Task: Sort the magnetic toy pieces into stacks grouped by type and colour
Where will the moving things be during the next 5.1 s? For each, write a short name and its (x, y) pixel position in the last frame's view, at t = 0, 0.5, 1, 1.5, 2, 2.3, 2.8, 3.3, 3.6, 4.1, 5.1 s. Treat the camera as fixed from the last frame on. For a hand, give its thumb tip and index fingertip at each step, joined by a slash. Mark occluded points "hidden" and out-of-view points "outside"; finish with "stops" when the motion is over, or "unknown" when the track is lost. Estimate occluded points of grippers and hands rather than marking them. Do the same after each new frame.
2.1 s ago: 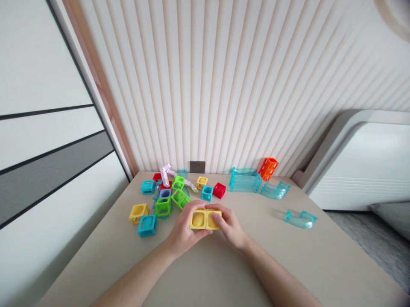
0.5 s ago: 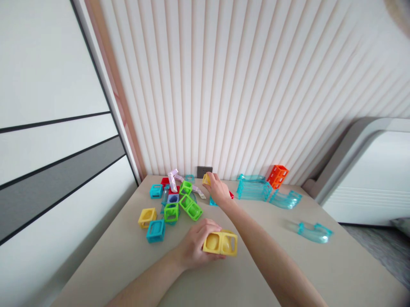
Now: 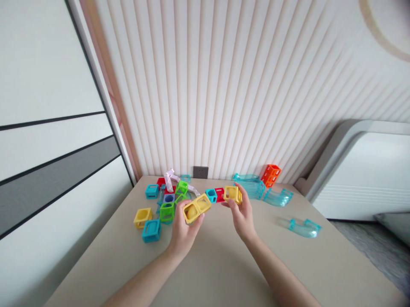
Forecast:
yellow double magnetic cube block: (197, 208) (197, 207) (202, 205) (204, 208) (211, 210) (217, 211) (217, 212) (220, 210) (220, 210) (221, 210) (225, 210)
yellow magnetic cube: (233, 194) (213, 222) (213, 221) (216, 224) (216, 228) (214, 229) (209, 229) (211, 227) (210, 226) (210, 224) (214, 225)
left hand: (201, 214)/(191, 202) (202, 213)/(190, 204) (199, 216)/(197, 198) (206, 227)/(199, 200) (209, 225)/(203, 199) (210, 225)/(205, 201) (210, 220)/(209, 208) (208, 218)/(209, 209) (208, 217)/(208, 207) (208, 221)/(208, 205) (187, 213)/(191, 205)
right hand: (230, 198)/(235, 183) (213, 237)/(214, 208) (215, 233)/(214, 214) (215, 234)/(215, 215) (221, 219)/(222, 200) (221, 216)/(223, 202) (217, 220)/(225, 198) (220, 215)/(227, 199) (220, 215)/(226, 201) (225, 213)/(226, 200) (223, 215)/(233, 196)

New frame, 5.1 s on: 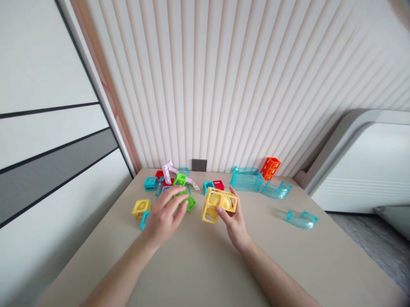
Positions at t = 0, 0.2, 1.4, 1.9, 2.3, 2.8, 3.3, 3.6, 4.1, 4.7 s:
yellow double magnetic cube block: (222, 200) (221, 200) (220, 200) (221, 199) (224, 196) (222, 198) (213, 203) (209, 201) (204, 196) (207, 195)
yellow magnetic cube: (210, 215) (211, 215) (210, 216) (212, 214) (215, 208) (213, 211) (207, 220) (205, 216) (199, 213) (200, 213)
yellow magnetic cube: (141, 208) (141, 208) (142, 198) (198, 205) (208, 217) (199, 216) (200, 232) (200, 227) (200, 227) (217, 214)
left hand: (183, 203)/(188, 195) (139, 198)/(147, 191) (144, 202)/(147, 200) (201, 213)/(191, 189) (206, 223)/(210, 207) (201, 207)/(202, 203) (207, 217)/(212, 215) (204, 212)/(207, 209) (202, 211)/(205, 206) (202, 215)/(207, 204)
right hand: (219, 205)/(230, 187) (220, 205)/(230, 187) (219, 206)/(228, 187) (219, 206)/(229, 187) (221, 201)/(235, 186) (219, 202)/(232, 185) (213, 210)/(223, 188) (215, 210)/(222, 190) (202, 234)/(202, 207) (226, 210)/(219, 204)

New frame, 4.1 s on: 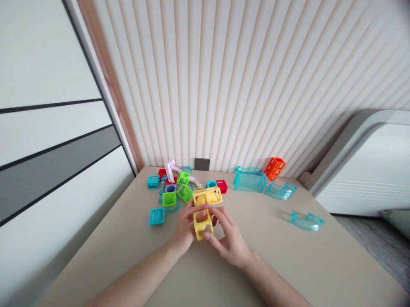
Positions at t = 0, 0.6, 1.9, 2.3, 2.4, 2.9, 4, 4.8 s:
yellow double magnetic cube block: (208, 196) (211, 196) (210, 196) (210, 200) (211, 200) (210, 201) (212, 205) (213, 205)
yellow magnetic cube: (204, 228) (222, 216) (220, 213) (220, 217) (220, 217) (218, 217) (219, 222) (217, 225)
left hand: (206, 211)/(209, 207) (206, 216)/(211, 205) (204, 211)/(208, 199) (207, 213)/(192, 188) (209, 215)/(194, 189) (209, 215)/(193, 189) (216, 223)/(198, 192) (212, 221)/(202, 198)
right hand: (206, 235)/(206, 208) (231, 211)/(223, 205) (223, 206)/(221, 194) (216, 214)/(218, 193) (216, 214)/(219, 192) (218, 211)/(213, 198) (229, 207)/(221, 193) (225, 207)/(223, 201)

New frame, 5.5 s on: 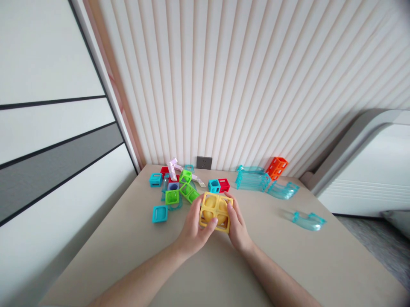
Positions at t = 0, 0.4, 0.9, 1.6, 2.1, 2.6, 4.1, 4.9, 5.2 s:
yellow double magnetic cube block: (217, 203) (212, 203) (213, 203) (213, 205) (216, 205) (218, 207) (215, 198) (227, 195) (233, 192)
yellow magnetic cube: (208, 219) (205, 220) (204, 220) (205, 221) (210, 220) (210, 217) (212, 215) (218, 206) (224, 205)
yellow magnetic cube: (222, 223) (219, 220) (220, 221) (219, 222) (222, 218) (224, 215) (221, 209) (230, 211) (238, 209)
left hand: (214, 217)/(205, 195) (210, 209)/(205, 195) (212, 211)/(204, 195) (215, 215)/(204, 197) (217, 217)/(209, 195) (218, 223)/(214, 206) (209, 208)/(213, 198) (208, 210)/(210, 199) (207, 209)/(210, 202)
right hand: (229, 203)/(225, 194) (224, 203)/(221, 191) (222, 207)/(223, 192) (226, 211)/(222, 195) (229, 206)/(225, 193) (225, 214)/(225, 195) (226, 203)/(222, 194) (238, 202)/(225, 192) (248, 198)/(227, 191)

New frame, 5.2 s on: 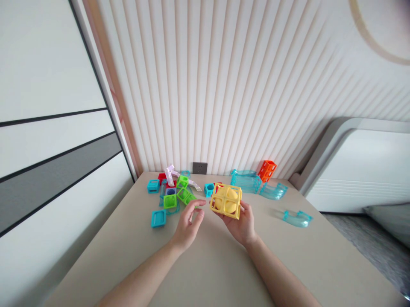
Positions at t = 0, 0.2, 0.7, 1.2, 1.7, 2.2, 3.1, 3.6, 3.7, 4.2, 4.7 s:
yellow double magnetic cube block: (227, 194) (231, 194) (230, 198) (222, 200) (216, 199) (210, 195) (210, 207) (209, 202) stops
yellow magnetic cube: (218, 206) (222, 207) (221, 212) (215, 216) (213, 216) (206, 211) (205, 224) (202, 218) (202, 218) (203, 218) (203, 212)
yellow magnetic cube: (232, 209) (237, 209) (237, 214) (229, 218) (217, 213) (219, 208) (218, 220) (216, 217) (216, 217) (217, 217) (215, 205)
left hand: (203, 210)/(206, 204) (204, 210)/(206, 204) (209, 216)/(209, 201) (209, 217)/(204, 197) (215, 225)/(211, 202) (200, 206)/(204, 198) (211, 220)/(206, 202) (207, 210)/(205, 201) (206, 210)/(205, 201) (208, 211)/(204, 200) (209, 216)/(201, 200)
right hand: (240, 198)/(221, 193) (243, 197)/(221, 191) (242, 197)/(218, 192) (235, 199)/(216, 199) (214, 218)/(223, 192) (223, 206)/(219, 193) (218, 213)/(220, 193) (219, 209)/(214, 195) (219, 209)/(213, 195) (218, 211)/(214, 195) (213, 215)/(218, 194)

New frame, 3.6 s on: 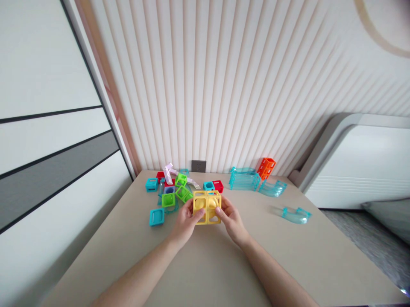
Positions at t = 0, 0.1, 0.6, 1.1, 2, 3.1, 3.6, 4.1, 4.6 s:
yellow double magnetic cube block: (207, 200) (207, 201) (208, 200) (207, 200) (241, 187) (285, 170) (283, 169) stops
yellow magnetic cube: (201, 217) (200, 217) (201, 216) (201, 210) (233, 195) (279, 176) (277, 175) stops
yellow magnetic cube: (214, 216) (214, 216) (215, 216) (213, 204) (246, 191) (287, 178) stops
left hand: (205, 208)/(204, 199) (205, 208)/(204, 199) (206, 210)/(203, 198) (207, 215)/(199, 198) (212, 223)/(210, 202) (217, 237)/(220, 241) stops
right hand: (217, 207)/(212, 193) (217, 208)/(212, 193) (216, 209)/(213, 194) (211, 213)/(216, 192) (225, 202)/(255, 179) (278, 174)/(295, 169) (275, 174)/(293, 170) (287, 169)/(290, 162) (221, 189)/(216, 179)

